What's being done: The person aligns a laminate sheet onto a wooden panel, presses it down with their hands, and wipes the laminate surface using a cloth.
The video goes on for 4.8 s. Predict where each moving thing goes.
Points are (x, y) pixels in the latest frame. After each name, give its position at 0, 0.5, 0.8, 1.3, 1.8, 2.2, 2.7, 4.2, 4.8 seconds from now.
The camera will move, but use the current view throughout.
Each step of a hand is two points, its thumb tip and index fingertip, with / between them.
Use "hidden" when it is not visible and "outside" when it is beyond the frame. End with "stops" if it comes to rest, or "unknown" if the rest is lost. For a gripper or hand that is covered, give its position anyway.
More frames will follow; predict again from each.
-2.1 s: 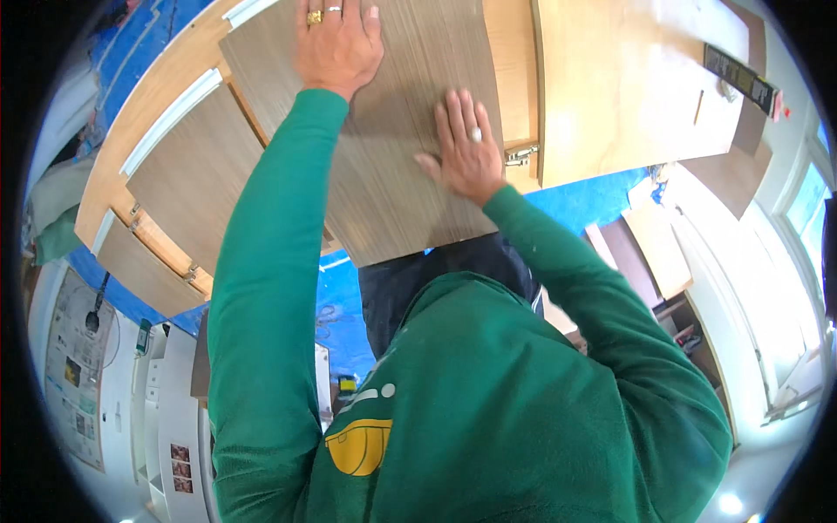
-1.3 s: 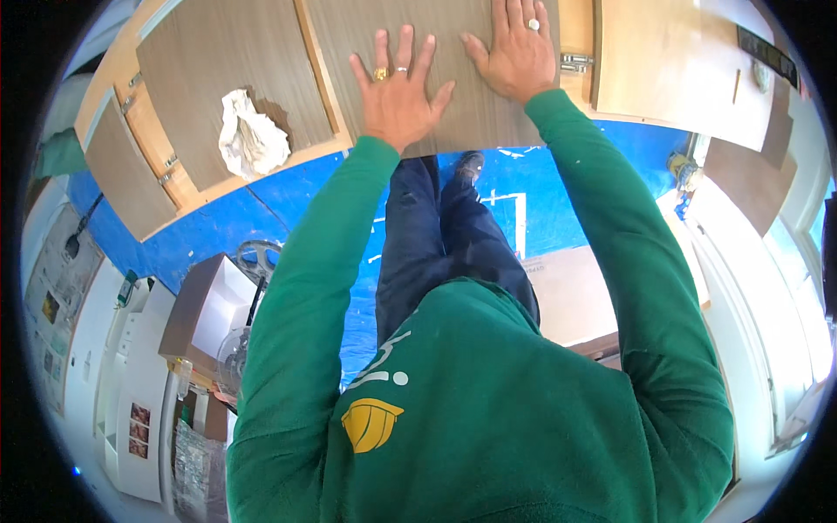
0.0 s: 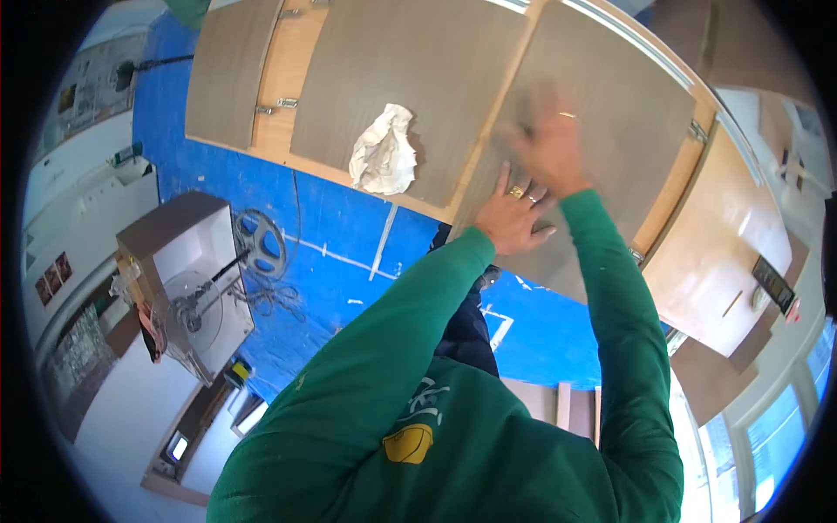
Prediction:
white cloth rag: (383, 153) (513, 118) (616, 165) (600, 188) (652, 99) (601, 230) (667, 95) (531, 74) (591, 112)
left hand: (545, 234)/(551, 193) (550, 232)/(558, 194) (544, 229)/(554, 190) (567, 163)/(573, 124) (574, 159)/(581, 122) (575, 157)/(582, 119) (573, 168)/(579, 129) (562, 174)/(546, 137) (551, 174)/(535, 136)
right hand: (503, 129)/(529, 88) (523, 138)/(520, 110) (627, 182)/(638, 159) (603, 197)/(620, 180) (654, 101)/(670, 96) (604, 232)/(615, 225) (678, 90)/(685, 91) (531, 81)/(536, 66) (587, 121)/(594, 105)

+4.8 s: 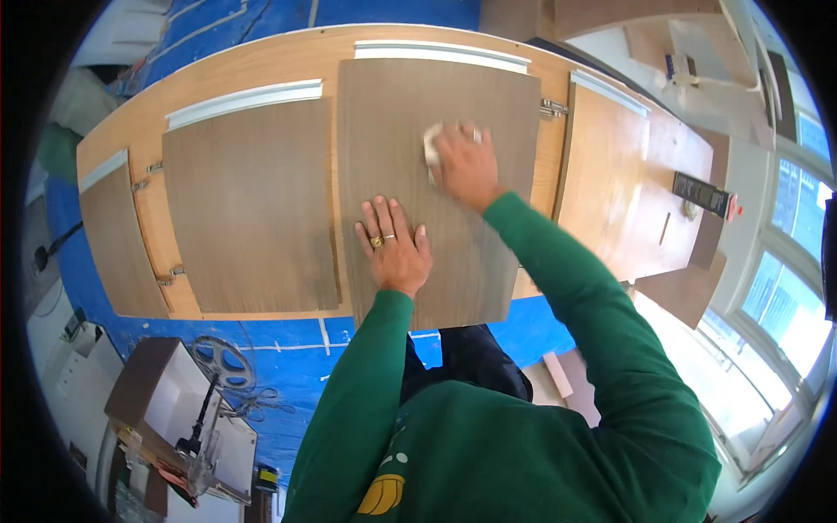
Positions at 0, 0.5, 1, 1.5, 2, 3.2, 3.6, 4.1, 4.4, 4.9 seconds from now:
white cloth rag: (437, 149) (451, 227) (484, 250) (518, 360) (495, 282) (429, 286) (385, 261) (401, 290) (433, 281) (489, 266)
left hand: (421, 229)/(391, 201) (415, 229)/(384, 200) (421, 217)/(390, 188) (445, 317)/(442, 322) (448, 297)/(445, 298) (480, 276)/(473, 269) (479, 281)/(470, 273) (481, 288)/(471, 281) (473, 290)/(477, 292) (425, 218)/(406, 185)
right hand: (435, 162)/(436, 143) (457, 247)/(448, 225) (476, 259)/(487, 247) (528, 345)/(530, 346) (499, 292)/(492, 281) (439, 286)/(417, 287) (383, 254)/(372, 244) (411, 284)/(396, 279) (451, 81)/(453, 58) (478, 276)/(489, 265)

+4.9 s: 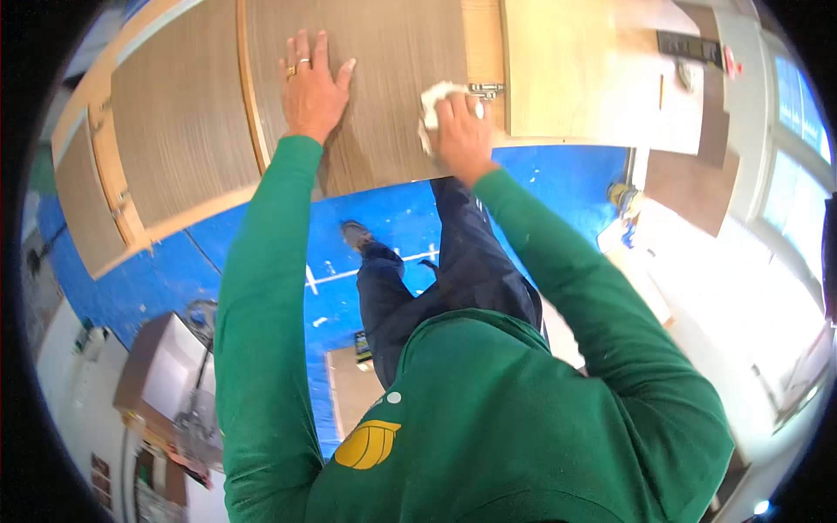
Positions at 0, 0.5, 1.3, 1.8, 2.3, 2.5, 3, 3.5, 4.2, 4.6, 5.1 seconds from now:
white cloth rag: (441, 112) (452, 55) (453, 66) (439, 6) (440, 64) (449, 142) (440, 154) (441, 145) outside outside outside
left hand: (348, 59)/(322, 31) (354, 73)/(326, 40) (357, 70)/(330, 36) (360, 82)/(333, 46) (358, 65)/(336, 33) (345, 63)/(336, 28) (335, 69)/(334, 36) (337, 67)/(337, 31) (330, 90)/(330, 55) (340, 91)/(341, 58) (348, 80)/(342, 44)
right hand: (430, 126)/(439, 110) (440, 63)/(451, 55) (442, 75)/(456, 64) (432, 12)/outside (431, 82)/(433, 64) (439, 160)/(434, 142) (440, 179)/(420, 162) (429, 159)/(431, 147) outside outside outside

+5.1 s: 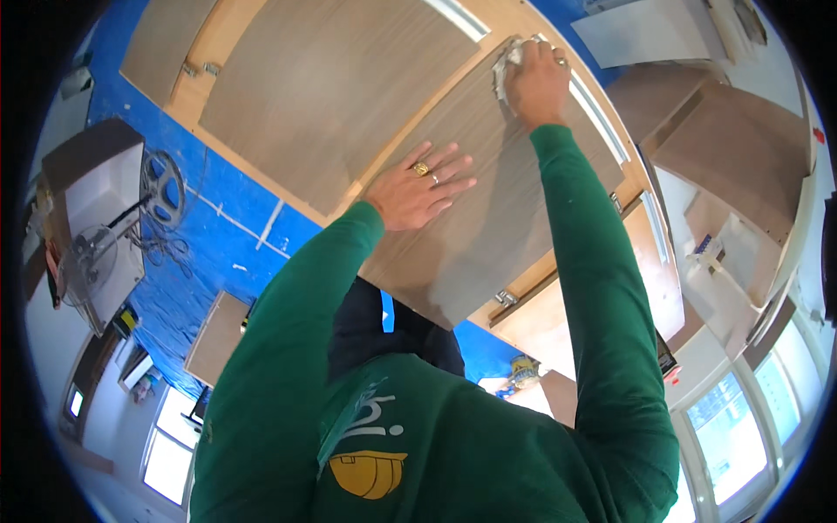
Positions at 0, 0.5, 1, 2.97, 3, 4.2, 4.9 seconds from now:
white cloth rag: (513, 68) (389, 204) (397, 200) (448, 330) (448, 326) (623, 360) (713, 324)
large brown laminated cabinet door: (490, 183) (490, 183) (490, 183) (477, 182) (476, 181) (614, 218) (707, 171)
left hand: (447, 206)/(472, 179) (441, 277)/(458, 254) (439, 278)/(454, 259) (370, 197)/(354, 172) (361, 205)/(344, 184) (539, 76)/(518, 107) unknown
right hand: (510, 63)/(524, 52) (403, 206)/(389, 189) (405, 195)/(401, 181) (461, 318)/(465, 315) (458, 315)/(461, 312) (649, 342)/(646, 323) (693, 302)/(711, 275)

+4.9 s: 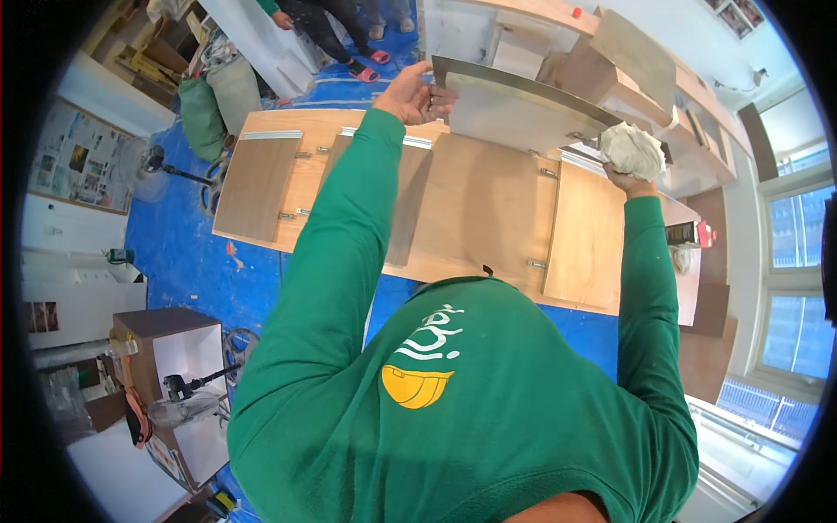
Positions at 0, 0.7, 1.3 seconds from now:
white cloth rag: (633, 152) (612, 236) (517, 324)
large brown laminated cabinet door: (523, 107) (502, 168) (479, 225)
left hand: (434, 63)/(455, 95) (424, 155)/(441, 164) (418, 284)/(421, 282)
right hand: (604, 155)/(606, 139) (602, 211)/(595, 212) (515, 304)/(513, 300)

